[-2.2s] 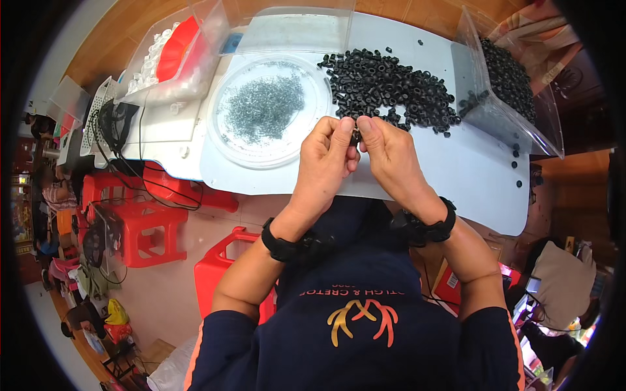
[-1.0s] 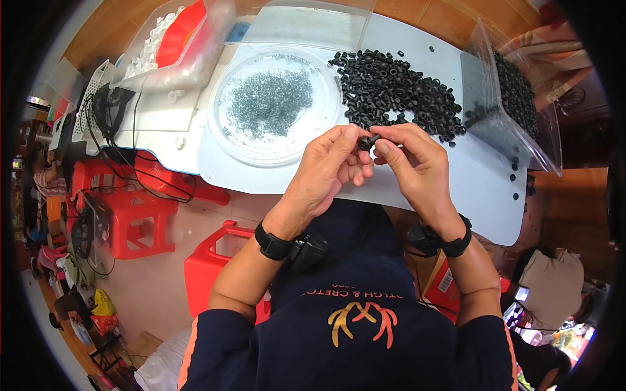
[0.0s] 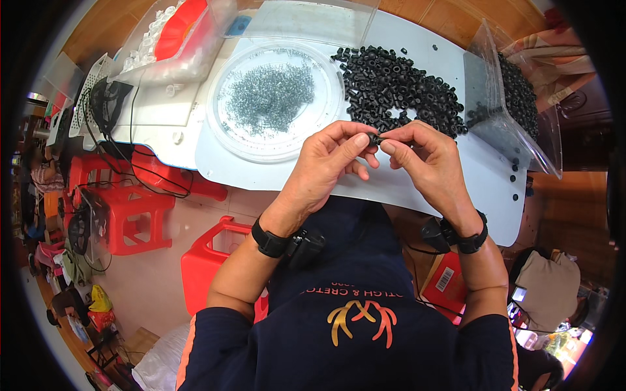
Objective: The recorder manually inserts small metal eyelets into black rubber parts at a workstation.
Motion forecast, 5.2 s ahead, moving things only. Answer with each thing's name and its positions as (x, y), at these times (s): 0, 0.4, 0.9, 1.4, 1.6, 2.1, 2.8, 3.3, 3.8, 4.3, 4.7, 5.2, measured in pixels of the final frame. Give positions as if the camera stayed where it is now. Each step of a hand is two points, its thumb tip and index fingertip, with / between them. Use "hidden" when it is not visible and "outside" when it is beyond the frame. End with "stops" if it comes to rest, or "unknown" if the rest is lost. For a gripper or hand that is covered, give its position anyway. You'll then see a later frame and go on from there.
black round rubber cap: (373, 141) (374, 144) (378, 143) (387, 151) (392, 157) (392, 157) (385, 155) hidden hidden hidden hidden hidden
black round rubber cap: hidden hidden hidden hidden hidden hidden hidden hidden (426, 131) (428, 131) (381, 165) (332, 172)
left hand: (362, 137)/(375, 132) (369, 142)/(376, 135) (375, 145)/(381, 139) (384, 163)/(391, 142) (389, 170)/(398, 146) (392, 168)/(401, 139) (382, 170)/(395, 130) (355, 155)/(362, 131) (354, 155)/(360, 138) (353, 157)/(361, 143) (372, 171)/(382, 151) (326, 179)/(329, 162)
right hand: (387, 146)/(386, 141) (387, 148)/(389, 145) (388, 144)/(387, 148) (403, 146)/(390, 154) (406, 153)/(387, 161) (407, 155)/(390, 162) (402, 155)/(383, 156) (551, 93)/(556, 79) (434, 139)/(435, 132) (426, 139)/(430, 129) (389, 169)/(389, 156) (340, 146)/(342, 148)

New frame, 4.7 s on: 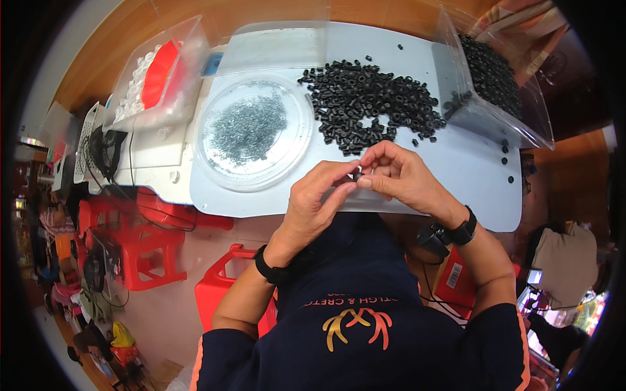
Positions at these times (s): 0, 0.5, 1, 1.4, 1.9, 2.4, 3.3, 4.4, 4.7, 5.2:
black round rubber cap: (357, 176) (313, 190) (300, 202) (294, 180) (322, 160) (345, 160) (346, 166) (338, 165) (363, 173) (361, 171)
small black cylindrical insert: hidden hidden hidden hidden hidden hidden hidden (399, 147) (395, 152) (379, 157)
small metal eyelet: hidden hidden hidden (291, 153) (335, 151) (351, 155) hidden hidden hidden hidden
left hand: (349, 184)/(354, 163) (308, 198)/(307, 182) (295, 210)/(297, 195) (287, 190)/(287, 172) (307, 165)/(321, 149) (331, 164)/(345, 151) (334, 164)/(347, 153) (329, 169)/(340, 159) (354, 177)/(364, 163) (352, 175)/(360, 162)
right hand: (364, 179)/(363, 166) (315, 166)/(318, 166) (277, 157)/(285, 151) (295, 158)/(302, 150) (348, 155)/(340, 147) (361, 158)/(358, 151) (353, 177)/(349, 156) (403, 157)/(403, 148) (398, 160)/(396, 143) (383, 160)/(378, 151)

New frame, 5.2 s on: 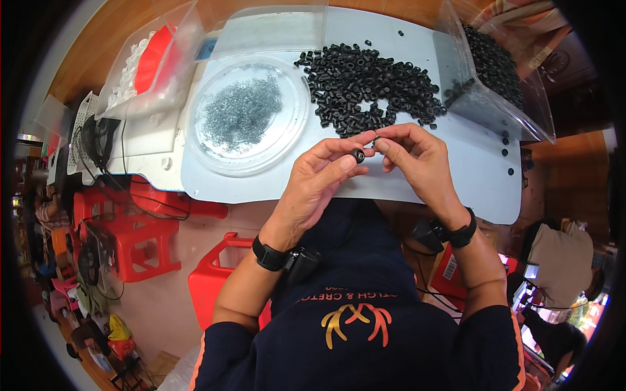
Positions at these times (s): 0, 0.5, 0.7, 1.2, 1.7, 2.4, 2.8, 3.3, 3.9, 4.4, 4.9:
small black cylindrical insert: (377, 142) (361, 148) (361, 146) (366, 150) (371, 154) hidden hidden hidden hidden hidden hidden
black round rubber cap: hidden hidden hidden hidden hidden hidden hidden hidden (398, 111) (380, 125) (332, 149)
left hand: (348, 159)/(357, 146) (340, 153)/(352, 144) (343, 154)/(353, 143) (349, 156)/(355, 143) (358, 167)/(361, 145) (363, 168)/(368, 146) (339, 163)/(340, 138) (335, 165)/(341, 146) (337, 166)/(342, 148) (339, 160)/(346, 143) (325, 160)/(325, 140)
right hand: (382, 145)/(376, 136) (370, 149)/(365, 140) (368, 147)/(365, 139) (366, 153)/(364, 144) (377, 150)/(364, 153) (376, 146)/(368, 161) (514, 76)/(512, 56) (415, 116)/(409, 106) (400, 122)/(400, 109) (389, 133)/(384, 120) (346, 156)/(346, 147)

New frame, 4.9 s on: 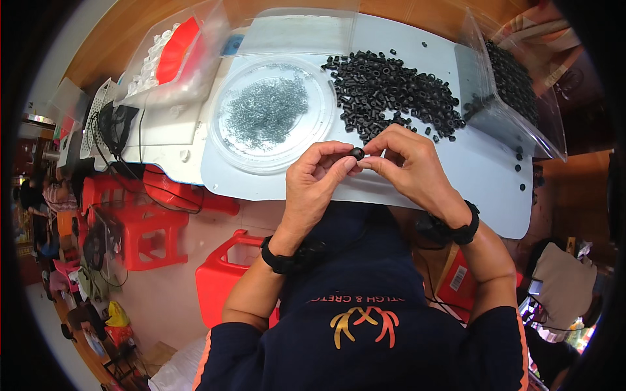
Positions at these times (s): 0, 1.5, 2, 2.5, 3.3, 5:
black round rubber cap: (357, 153) (311, 190) (313, 152) (338, 156) (357, 159) (383, 167)
small black cylindrical insert: hidden hidden hidden hidden (428, 133) (391, 166)
small metal eyelet: hidden (286, 134) (311, 141) hidden hidden hidden
left hand: (350, 164)/(350, 145) (306, 196)/(309, 179) (309, 161)/(312, 144) (336, 162)/(338, 146) (352, 163)/(358, 151) (377, 173)/(381, 157)
right hand: (370, 162)/(371, 153) (293, 139)/(297, 134) (317, 139)/(316, 137) (342, 150)/(347, 150) (434, 134)/(434, 129) (396, 169)/(392, 161)

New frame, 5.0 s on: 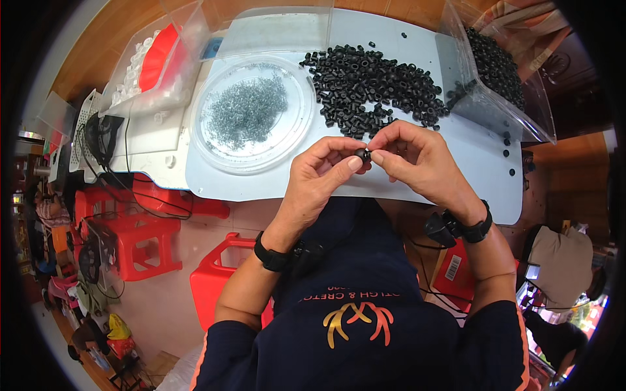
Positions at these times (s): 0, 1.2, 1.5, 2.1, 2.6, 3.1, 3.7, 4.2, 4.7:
black round rubber cap: (363, 155) (370, 161) (376, 164) (370, 149) (365, 146) stops
small black cylindrical insert: (371, 154) (380, 163) (380, 159) (381, 150) (376, 145) stops
left hand: (357, 162)/(362, 146) (369, 173)/(378, 152) (373, 174)/(381, 153) (368, 161)/(375, 140) (367, 156)/(368, 134) (364, 159)/(369, 138) (355, 149)/(369, 132) (359, 150)/(365, 130) (364, 156)/(369, 134)
right hand: (376, 156)/(372, 149) (387, 158)/(375, 165) (389, 157)/(377, 164) (392, 147)/(374, 153) (382, 151)/(378, 146) (395, 142)/(380, 152) (393, 140)/(379, 147) (381, 143)/(375, 147) (380, 144)/(377, 147)

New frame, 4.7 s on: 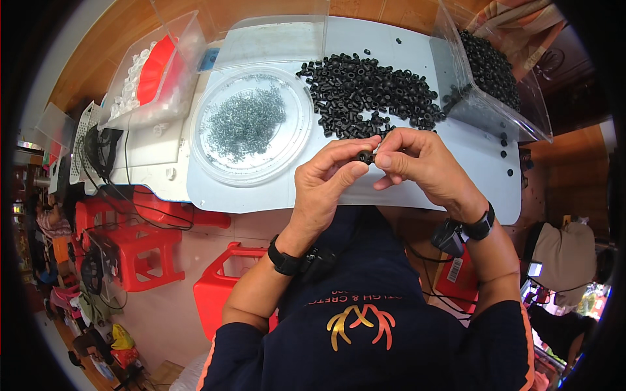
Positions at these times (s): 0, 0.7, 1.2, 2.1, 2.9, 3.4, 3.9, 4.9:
black round rubber cap: (365, 157) (390, 165) (381, 159) (375, 155) (393, 167) hidden hidden hidden
black round rubber cap: hidden hidden hidden hidden hidden hidden (437, 118) (329, 168)
left hand: (364, 169)/(368, 146) (388, 174)/(395, 153) (380, 169)/(384, 148) (373, 168)/(372, 147) (393, 180)/(396, 163) (343, 168)/(345, 144) (335, 165)/(339, 147) (323, 178)/(323, 158)
right hand: (380, 157)/(376, 159) (404, 159)/(391, 170) (396, 153)/(383, 166) (390, 156)/(387, 159) (404, 160)/(391, 173) (532, 80)/(527, 60) (438, 124)/(438, 119) (339, 177)/(330, 161)

